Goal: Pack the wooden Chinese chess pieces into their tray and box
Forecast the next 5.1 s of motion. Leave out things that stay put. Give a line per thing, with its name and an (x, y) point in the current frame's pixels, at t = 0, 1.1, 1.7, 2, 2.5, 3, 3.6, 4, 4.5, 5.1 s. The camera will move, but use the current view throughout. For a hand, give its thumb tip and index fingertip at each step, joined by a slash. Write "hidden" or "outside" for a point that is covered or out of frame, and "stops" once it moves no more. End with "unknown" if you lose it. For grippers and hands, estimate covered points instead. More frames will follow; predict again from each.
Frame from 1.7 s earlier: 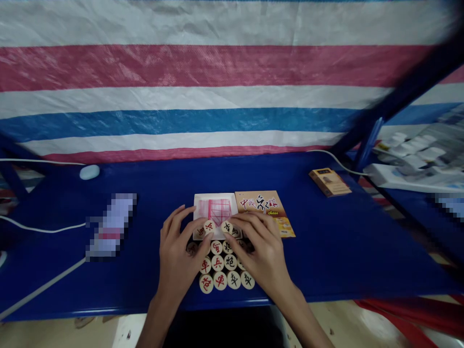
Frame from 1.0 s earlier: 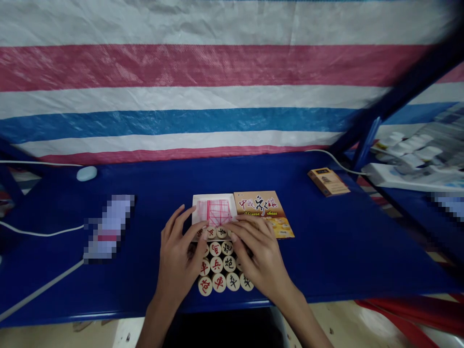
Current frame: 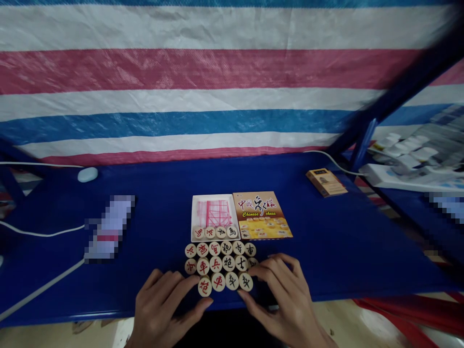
wooden red cannon chess piece: (204, 286) (211, 219) (211, 224) (212, 224) (211, 223) (203, 215) (201, 221) stops
wooden black soldier chess piece: (246, 281) (224, 221) (225, 224) (225, 223) (224, 221) (230, 214) (230, 220) stops
wooden black soldier chess piece: (252, 263) (252, 263) (252, 263) (252, 263) (252, 263) (252, 263) (252, 263) (252, 263) (253, 265) (259, 274)
left hand: (202, 290)/(200, 280) (210, 228)/(210, 216) (214, 233)/(211, 221) (214, 233)/(211, 221) (213, 233)/(209, 220) (201, 217)/(202, 211) (200, 218)/(205, 217) (197, 212)/(204, 212) (180, 275)/(192, 265) (182, 278)/(189, 266)
right hand: (248, 287)/(249, 279) (226, 232)/(223, 218) (226, 238)/(221, 219) (224, 236)/(223, 219) (226, 231)/(223, 216) (230, 221)/(231, 212) (231, 220)/(222, 214) (235, 217)/(224, 209) (271, 283)/(259, 271) (266, 285)/(259, 269)

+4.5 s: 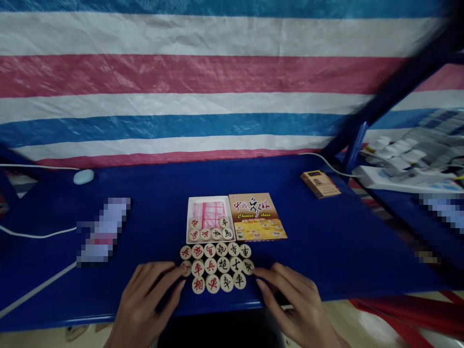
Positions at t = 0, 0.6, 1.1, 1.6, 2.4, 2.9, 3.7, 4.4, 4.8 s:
wooden red soldier chess piece: (186, 268) (184, 276) (205, 226) (205, 222) (207, 223) (206, 224) (204, 218) (206, 222) (205, 223)
wooden black soldier chess piece: (248, 267) (254, 276) (224, 227) (218, 221) (219, 221) (217, 224) (219, 218) (216, 221) (216, 223)
left hand: (175, 277)/(187, 267) (177, 280)/(184, 268) (200, 232)/(204, 219) (205, 229)/(206, 217) (206, 231)/(207, 219) (207, 233)/(207, 219) (206, 223)/(207, 213) (202, 220)/(207, 217) (198, 215)/(204, 214)
right hand: (266, 285)/(254, 273) (261, 286)/(254, 271) (229, 238)/(224, 222) (222, 230)/(217, 216) (220, 232)/(217, 216) (220, 236)/(217, 219) (218, 226)/(215, 214) (217, 224)/(215, 223) (217, 224)/(214, 225)

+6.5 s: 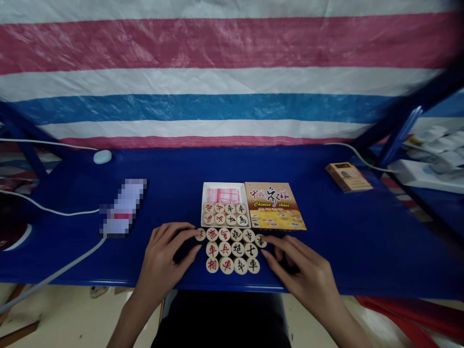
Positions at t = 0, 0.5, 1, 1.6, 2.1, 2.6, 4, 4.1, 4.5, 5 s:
wooden red soldier chess piece: (200, 234) (196, 237) (215, 192) (219, 204) (219, 200) (210, 198) stops
wooden black chariot chess piece: (261, 241) (268, 247) (235, 191) (232, 205) (236, 203) (240, 198) stops
left hand: (195, 243)/(201, 233) (191, 239)/(194, 230) (216, 195)/(216, 186) (219, 210)/(219, 200) (219, 206)/(220, 195) (212, 201)/(217, 195) (206, 191)/(212, 184) (206, 191)/(211, 184) (206, 190)/(211, 181) (194, 242)/(198, 236)
right hand: (269, 255)/(264, 242) (271, 254)/(269, 241) (238, 198)/(236, 188) (235, 212)/(234, 201) (240, 211)/(237, 200) (243, 204)/(238, 196) (248, 196)/(237, 183) (248, 195)/(237, 183) (248, 195)/(238, 181) (270, 250)/(264, 238)

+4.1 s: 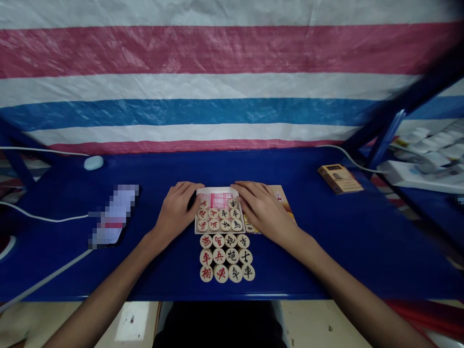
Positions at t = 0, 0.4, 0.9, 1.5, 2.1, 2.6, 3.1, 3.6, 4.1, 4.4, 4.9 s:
wooden red chariot chess piece: (206, 257) (206, 257) (206, 257) (206, 259) (206, 260) (208, 199) (214, 207) (214, 205) stops
wooden black advisor chess piece: (245, 256) (245, 256) (245, 256) (245, 257) (247, 258) (234, 202) (227, 208) (227, 207) (222, 199) stops
left hand: (200, 196)/(205, 189) (200, 195)/(204, 186) (186, 250)/(191, 243) (203, 266)/(202, 254) (200, 267)/(202, 257) (207, 208)/(205, 197) (213, 215)/(212, 204) (214, 213)/(213, 202) (208, 202)/(210, 193) (207, 201)/(211, 196) (207, 201)/(212, 197)
right hand: (242, 199)/(231, 187) (242, 199)/(232, 185) (265, 255)/(258, 243) (254, 272)/(254, 255) (255, 270)/(251, 255) (240, 215)/(240, 200) (233, 216)/(229, 203) (233, 217)/(231, 203) (227, 204)/(226, 197) (226, 208)/(221, 200) (227, 208)/(219, 203)

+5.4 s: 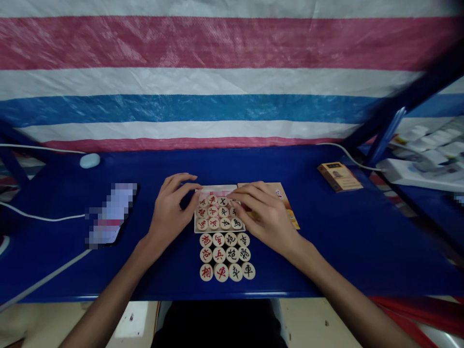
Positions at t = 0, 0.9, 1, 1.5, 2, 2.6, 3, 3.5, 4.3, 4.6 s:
wooden red elephant chess piece: (206, 273) (203, 281) (202, 282) (202, 217) (214, 207) (215, 213) (214, 212) (213, 214) (204, 199) (205, 191)
wooden black chariot chess piece: (249, 271) (252, 277) (252, 277) (242, 223) (227, 205) (229, 212) (227, 213) (227, 214) (230, 199) (230, 191)
left hand: (198, 194)/(204, 191) (200, 287)/(205, 281) (200, 284)/(202, 278) (201, 226)/(199, 214) (216, 216)/(213, 205) (219, 224)/(215, 209) (217, 221)/(214, 207) (219, 223)/(216, 209) (210, 206)/(208, 196) (206, 196)/(210, 185)
right hand: (237, 207)/(227, 201) (260, 290)/(254, 274) (259, 287)/(254, 271) (246, 236)/(243, 220) (230, 216)/(228, 200) (231, 220)/(229, 206) (229, 224)/(229, 209) (230, 225)/(228, 210) (232, 209)/(231, 197) (232, 197)/(228, 188)

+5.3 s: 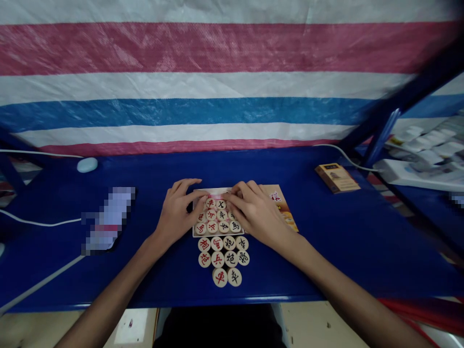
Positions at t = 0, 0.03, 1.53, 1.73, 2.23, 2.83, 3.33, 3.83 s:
wooden red cannon chess piece: (204, 260) (204, 260) (204, 260) (204, 260) (203, 261) (199, 273) (206, 198) (213, 210)
round wooden chess piece with black character: (243, 258) (243, 258) (243, 258) (243, 258) (243, 257) (251, 268) (227, 200) (226, 209)
left hand: (203, 199)/(209, 195) (203, 198)/(209, 195) (194, 195)/(195, 185) (177, 224)/(181, 217) (194, 277)/(207, 260) (194, 279)/(200, 267) (205, 206)/(205, 196) (214, 216)/(212, 204)
right hand: (231, 204)/(223, 197) (231, 204)/(224, 198) (247, 214)/(234, 202) (258, 258)/(245, 246) (256, 276)/(246, 261) (254, 277)/(250, 263) (229, 212)/(227, 198) (226, 220)/(225, 204)

